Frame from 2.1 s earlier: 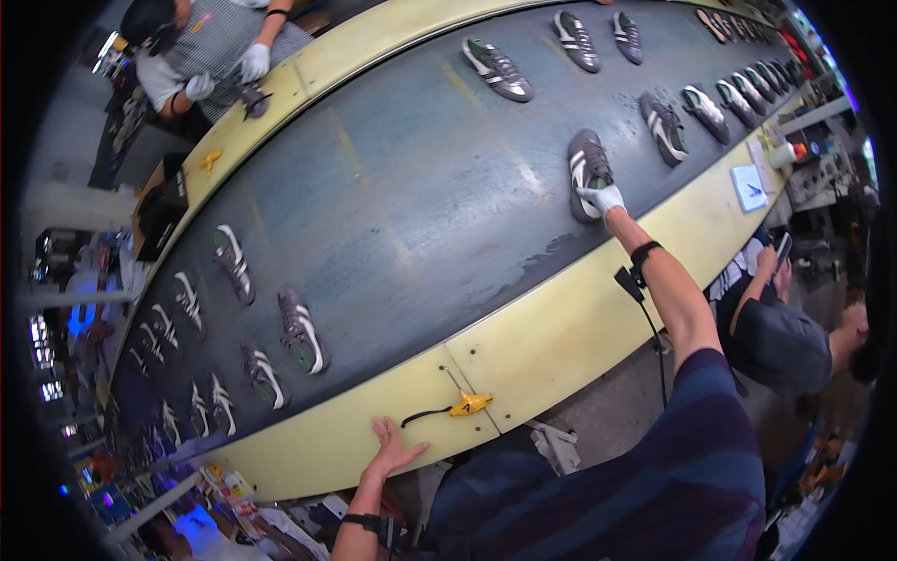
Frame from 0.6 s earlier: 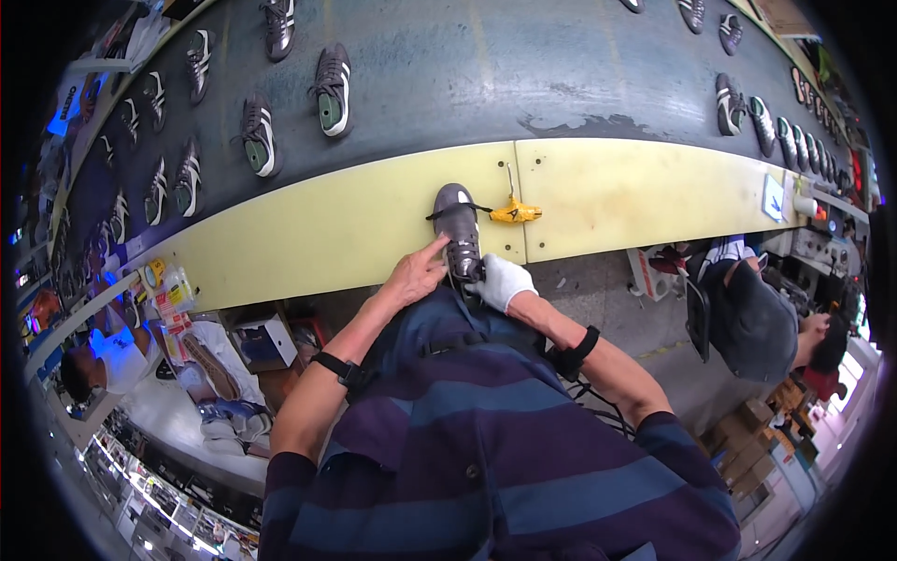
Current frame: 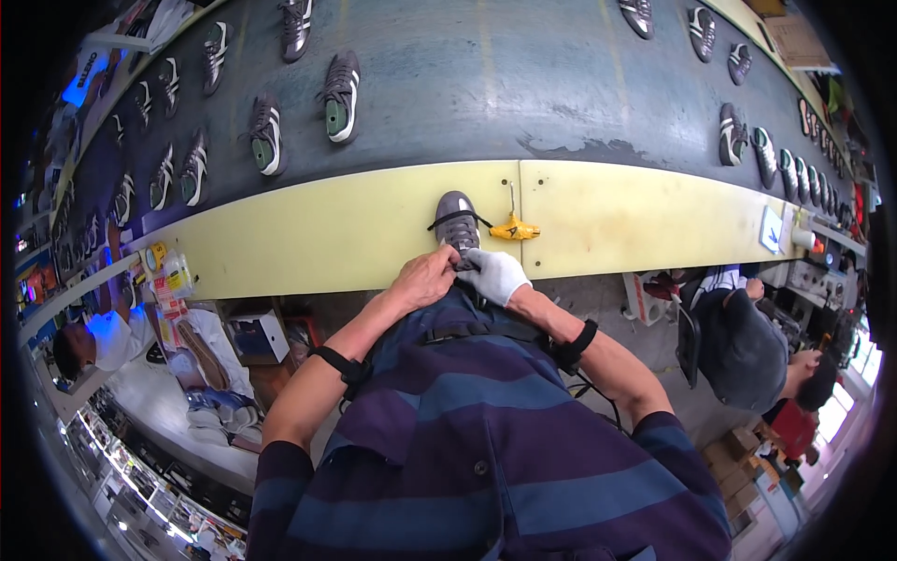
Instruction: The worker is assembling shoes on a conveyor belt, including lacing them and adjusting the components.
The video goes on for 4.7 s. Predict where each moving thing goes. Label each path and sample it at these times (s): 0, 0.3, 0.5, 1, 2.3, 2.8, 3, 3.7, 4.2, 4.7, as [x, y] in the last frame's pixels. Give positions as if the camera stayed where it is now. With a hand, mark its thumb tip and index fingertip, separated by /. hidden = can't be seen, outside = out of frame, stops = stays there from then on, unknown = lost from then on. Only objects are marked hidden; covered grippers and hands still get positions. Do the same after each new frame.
grey sneaker with white stripes: [457, 231] [460, 232] [460, 233] [469, 240] [476, 237] [492, 239] [495, 239] [505, 241] [502, 239] [485, 234]
yellow-handled hook tool: [514, 230] [514, 230] [514, 230] [514, 230] [500, 194] [568, 218] [574, 214] [607, 219] [577, 212] [512, 261]
left hand: [449, 274]/[449, 259] [453, 272]/[451, 264] [456, 269]/[448, 269] [454, 261]/[454, 248] [487, 280]/[459, 303] [489, 278]/[466, 304] [489, 277]/[465, 302] [493, 275]/[469, 299] stops
right hand: [459, 275]/[468, 264] [462, 273]/[468, 264] [469, 271]/[474, 260] [472, 229]/[474, 246] [510, 218]/[504, 193] [558, 229]/[572, 210] [568, 226]/[574, 206] [599, 250]/[599, 233] [570, 220]/[569, 209] [511, 275]/[506, 266]

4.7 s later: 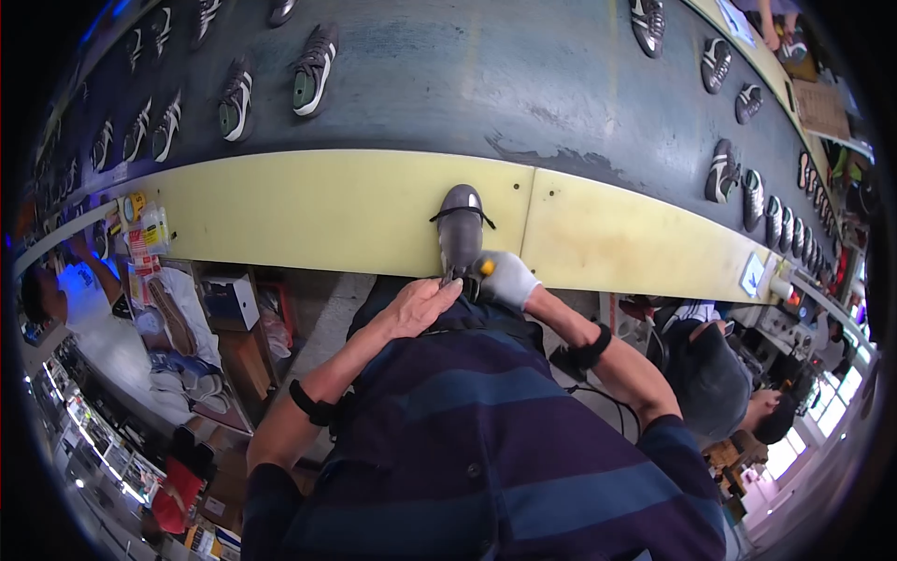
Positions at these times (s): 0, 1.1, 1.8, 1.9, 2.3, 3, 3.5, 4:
yellow-handled hook tool: [485, 266] [492, 277] [513, 274] [504, 270] [488, 269] [478, 299] [487, 291] [482, 278]
right hand: [482, 281]/[477, 271] [492, 285]/[482, 271] [504, 299]/[507, 288] [500, 281]/[496, 269] [486, 291]/[477, 280] [490, 298]/[482, 290] [481, 299]/[476, 285] [472, 299]/[472, 292]

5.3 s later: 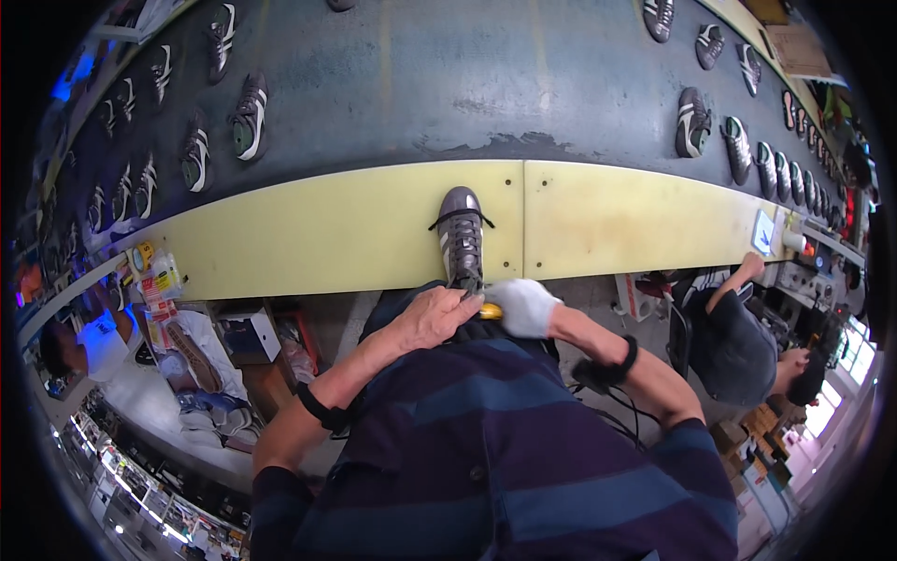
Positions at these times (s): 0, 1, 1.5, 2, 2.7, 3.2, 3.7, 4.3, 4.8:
grey sneaker with white stripes: [461, 241] [468, 220] [467, 229] [472, 229] [484, 231] [484, 238] [494, 237] [497, 231] [503, 228]
yellow-handled hook tool: [489, 310] [588, 228] stops
left hand: [480, 300]/[456, 315] [462, 214]/[448, 254] [483, 243]/[459, 282] [488, 258]/[478, 245] [480, 251]/[472, 245] [449, 248]/[435, 251] [482, 265]/[464, 271] [504, 253]/[496, 262] [505, 258]/[501, 265]
right hand: [502, 314]/[482, 305] [465, 264]/[454, 262] [456, 288]/[453, 289] [476, 217]/[468, 213] [476, 239]/[465, 233] [486, 256]/[485, 244] [521, 257]/[521, 257] [522, 248]/[505, 246] [503, 257]/[507, 245]

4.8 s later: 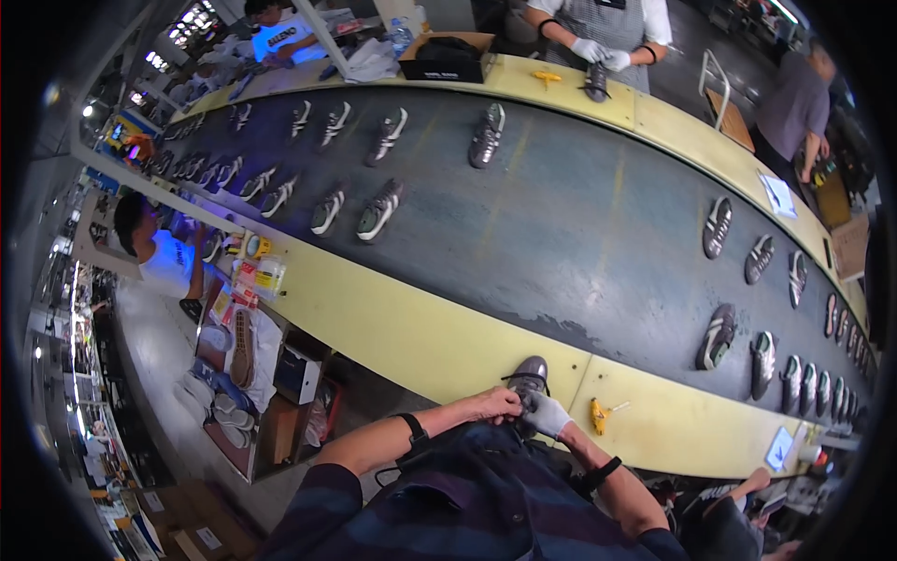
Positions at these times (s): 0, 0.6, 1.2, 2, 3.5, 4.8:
grey sneaker with white stripes: [527, 390] [522, 393] [521, 400] [511, 406] [484, 254] [484, 254]
grey sneaker with white stripes: [718, 338] [718, 338] [718, 338] [718, 338] [684, 344] [534, 407]
left hand: [518, 412]/[513, 416] [502, 407]/[497, 401] [502, 418]/[491, 422] [490, 440]/[483, 410] [507, 401]/[508, 371] [538, 418]/[533, 402]
right hand: [517, 412]/[525, 406] [530, 415]/[535, 414] [531, 424]/[541, 423] [488, 447]/[489, 443] [678, 354]/[673, 352] [509, 454]/[534, 436]

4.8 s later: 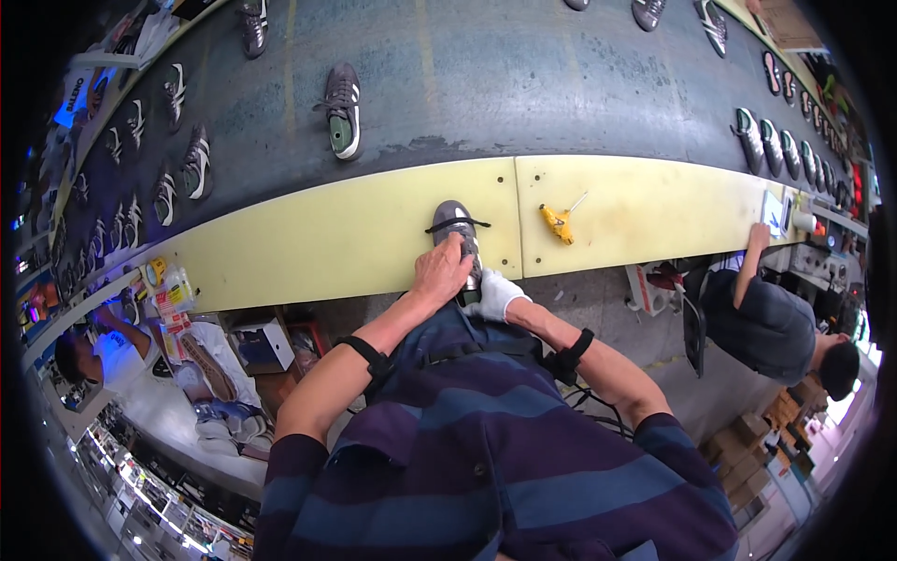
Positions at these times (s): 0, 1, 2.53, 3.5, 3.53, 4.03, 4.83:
grey sneaker with white stripes: [457, 250] [460, 241] [449, 235] stops
left hand: [471, 259]/[457, 243] [457, 263]/[457, 265] [457, 267]/[461, 267] [459, 276]/[463, 273] [459, 276]/[463, 273] [457, 270]/[461, 264] [454, 274]/[464, 255]
right hand: [464, 310]/[484, 277] [477, 265]/[485, 258] [468, 269]/[483, 270] [469, 268]/[477, 270] [470, 268]/[477, 272] [469, 264]/[476, 272] [467, 264]/[477, 263]

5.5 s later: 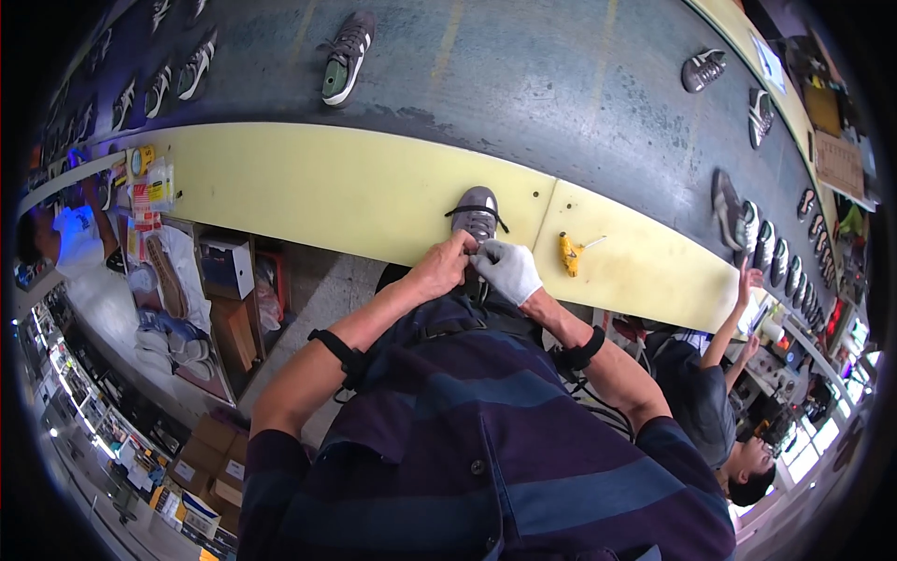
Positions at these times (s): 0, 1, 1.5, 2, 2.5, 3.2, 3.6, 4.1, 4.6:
grey sneaker with white stripes: [474, 231] [473, 234] [474, 235] [477, 231] [476, 230] [473, 231] [476, 234] [482, 246] [489, 252]
yellow-handled hook tool: [569, 252] [569, 252] [569, 252] [569, 252] [569, 252] [569, 252] [569, 252] [574, 254] [526, 259]
left hand: [464, 258]/[471, 250] [464, 252]/[465, 253] [467, 265]/[467, 260] [475, 267]/[475, 260] [477, 265]/[478, 253] [470, 264]/[475, 255] [484, 277]/[485, 261] [461, 296]/[451, 297] [479, 300]/[455, 306]
right hand: [474, 257]/[480, 258] [474, 262]/[485, 256] [475, 262]/[487, 259] [484, 263]/[489, 261] [490, 261]/[490, 256] [477, 261]/[482, 255] [494, 263]/[490, 273] [577, 256]/[592, 242] [524, 265]/[525, 251]

